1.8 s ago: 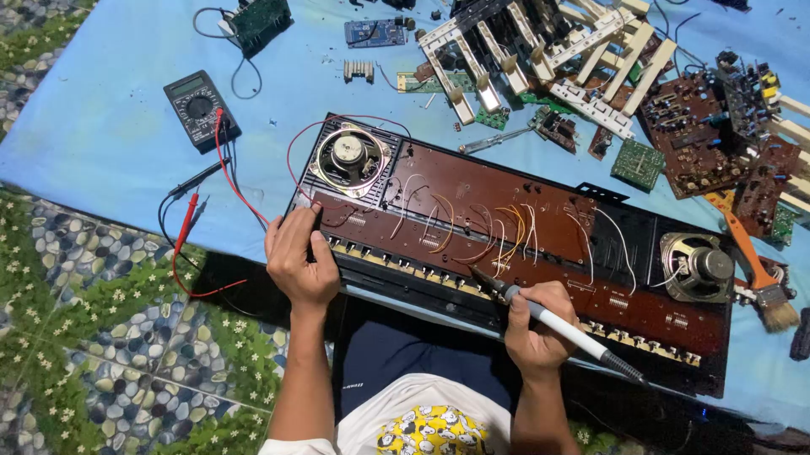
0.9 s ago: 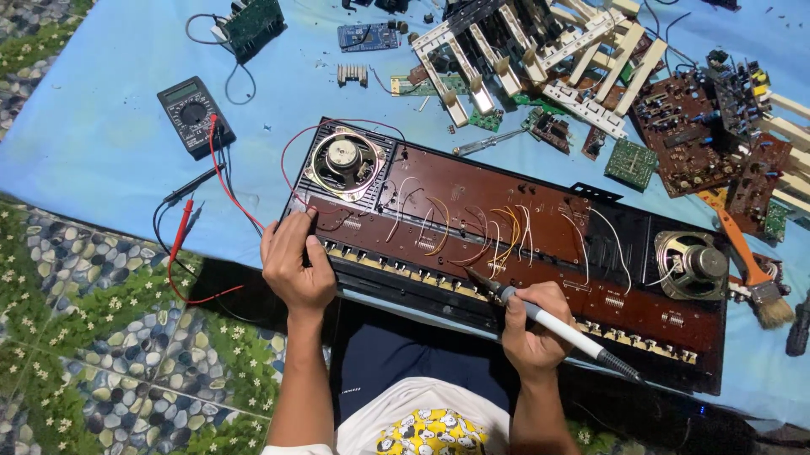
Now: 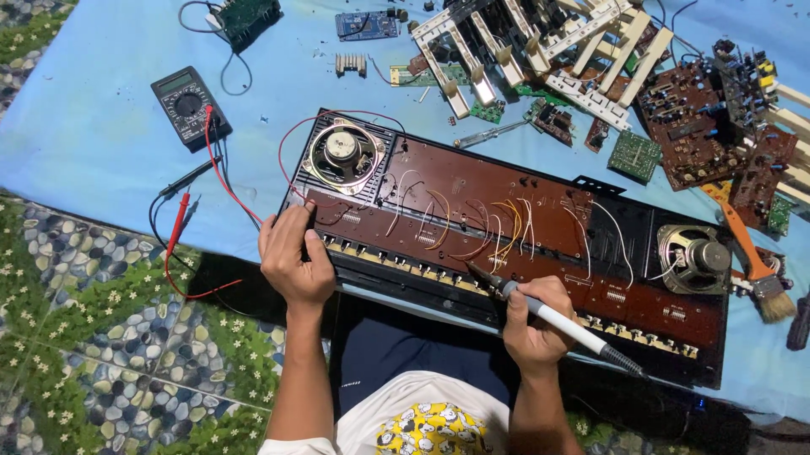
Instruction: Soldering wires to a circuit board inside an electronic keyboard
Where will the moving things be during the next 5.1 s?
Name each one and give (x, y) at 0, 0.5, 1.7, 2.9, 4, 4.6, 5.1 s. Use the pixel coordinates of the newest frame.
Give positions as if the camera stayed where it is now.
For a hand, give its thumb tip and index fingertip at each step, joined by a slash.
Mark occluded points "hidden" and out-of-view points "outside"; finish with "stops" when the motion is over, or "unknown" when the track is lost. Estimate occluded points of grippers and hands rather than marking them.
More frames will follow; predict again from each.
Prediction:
white and gray soldering iron: (553, 320) (554, 320) (564, 335) (564, 271) (563, 273) (564, 275) (553, 270)
right hand: (516, 293)/(526, 291) (516, 291)/(523, 289) (530, 309)/(537, 307) (531, 243)/(535, 241) (530, 243)/(536, 243) (527, 245)/(534, 243) (521, 245)/(531, 241)

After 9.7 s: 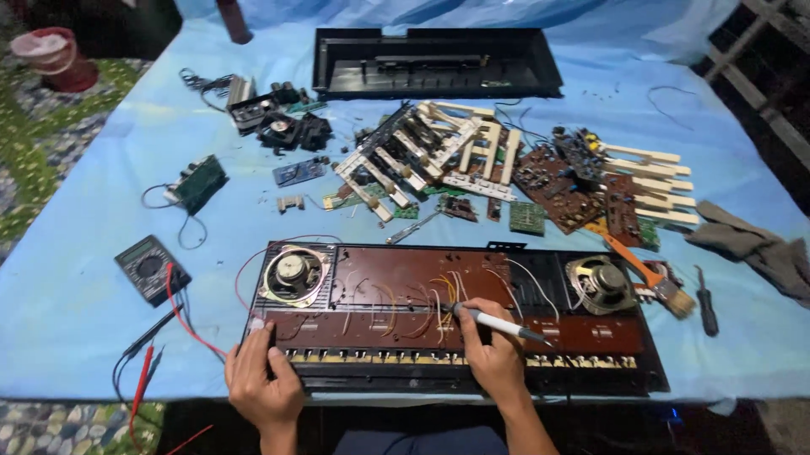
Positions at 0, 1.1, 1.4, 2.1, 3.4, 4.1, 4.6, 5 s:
white and gray soldering iron: (491, 321) (491, 322) (491, 321) (494, 320) (528, 362) (529, 372) stops
right hand: (462, 314)/(462, 306) (463, 313)/(464, 306) (464, 314)/(462, 309) (461, 310)/(467, 307) (501, 343)/(498, 342) (500, 354)/(496, 356) stops

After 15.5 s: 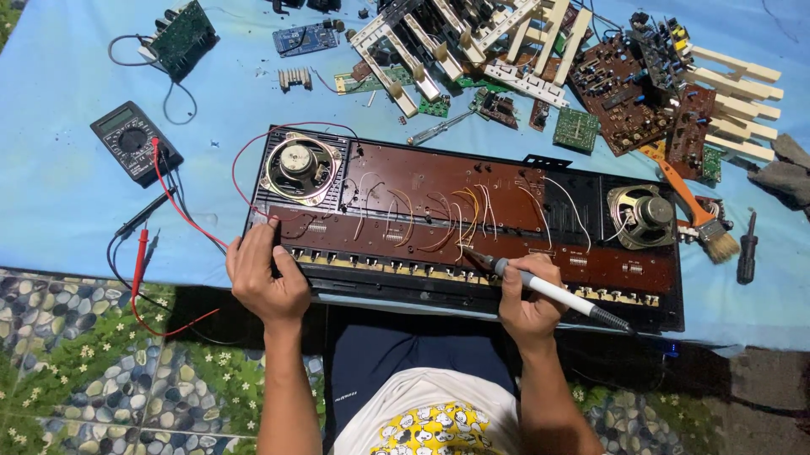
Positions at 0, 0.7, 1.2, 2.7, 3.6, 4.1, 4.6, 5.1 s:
white and gray soldering iron: (545, 287) (561, 288) (527, 233) (514, 232) stops
right hand: (510, 265)/(512, 263) (527, 265)/(530, 263) (495, 212)/(497, 211) (479, 213)/(485, 208) stops

